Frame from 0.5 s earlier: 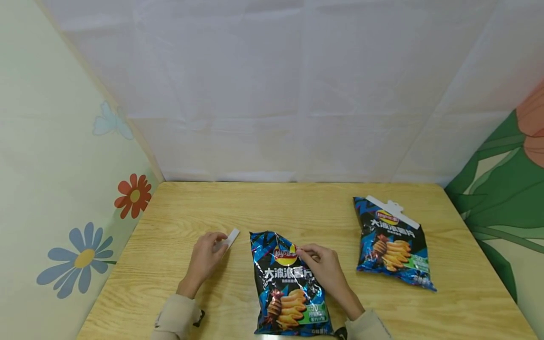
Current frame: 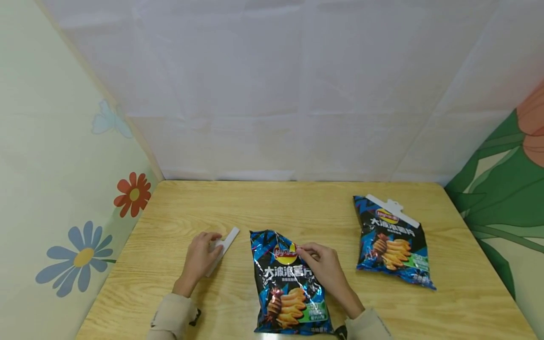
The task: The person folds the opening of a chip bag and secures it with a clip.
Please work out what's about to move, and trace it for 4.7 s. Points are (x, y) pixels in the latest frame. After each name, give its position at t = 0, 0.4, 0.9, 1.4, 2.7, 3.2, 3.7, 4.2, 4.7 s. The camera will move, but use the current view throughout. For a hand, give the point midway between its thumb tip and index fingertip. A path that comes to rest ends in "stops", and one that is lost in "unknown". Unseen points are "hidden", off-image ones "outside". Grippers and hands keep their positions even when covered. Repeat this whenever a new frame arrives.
white bag clip: (222, 251) (222, 251) (222, 251) (222, 250) (223, 249) (225, 244) (227, 240) (230, 236) (235, 236)
left hand: (229, 244) (229, 244) (227, 245) (227, 241) (230, 240) (233, 236) (236, 232) (239, 230) (243, 229)

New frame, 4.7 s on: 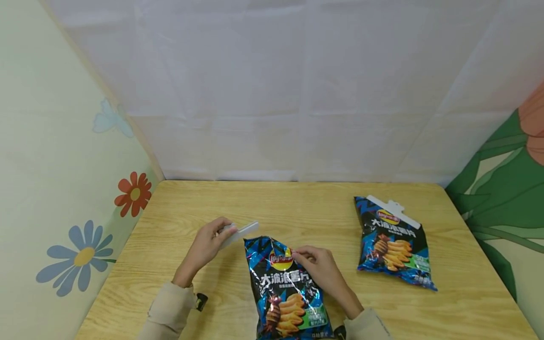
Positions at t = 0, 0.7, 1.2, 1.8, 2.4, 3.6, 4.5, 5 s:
white bag clip: (235, 236) (247, 238) (252, 240) (258, 243) (260, 243) (258, 242) (258, 244) (263, 246)
left hand: (244, 229) (256, 233) (263, 235) (271, 238) (274, 237) (268, 237) stops
right hand: (300, 255) (298, 256) (297, 257) (296, 257) (295, 257) (311, 272) stops

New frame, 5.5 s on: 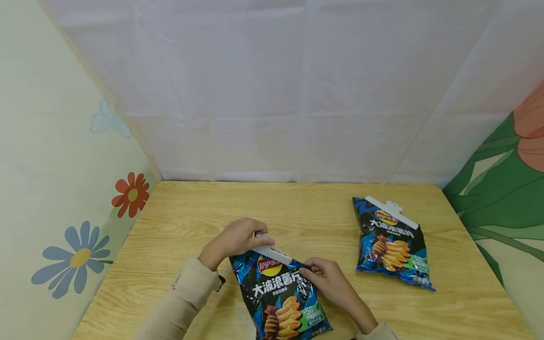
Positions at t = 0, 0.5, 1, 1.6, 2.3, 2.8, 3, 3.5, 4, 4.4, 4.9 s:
blue and black chip bag: (280, 295) (279, 294) (278, 294) (277, 294) (277, 293) (278, 289) (278, 287) (279, 286) (284, 276) (292, 255) (295, 240)
white bag clip: (269, 250) (278, 254) (280, 255) (282, 256) (282, 256) (284, 253) (284, 252) (285, 250) (290, 241) (296, 223) (301, 209)
left hand: (275, 245) (284, 248) (288, 250) (290, 252) (292, 253) (295, 248) (295, 245) (295, 240) (292, 226) (285, 216) (281, 213)
right hand: (307, 271) (306, 270) (307, 270) (305, 270) (305, 270) (305, 267) (305, 266) (307, 265) (313, 258) (322, 242) (327, 227)

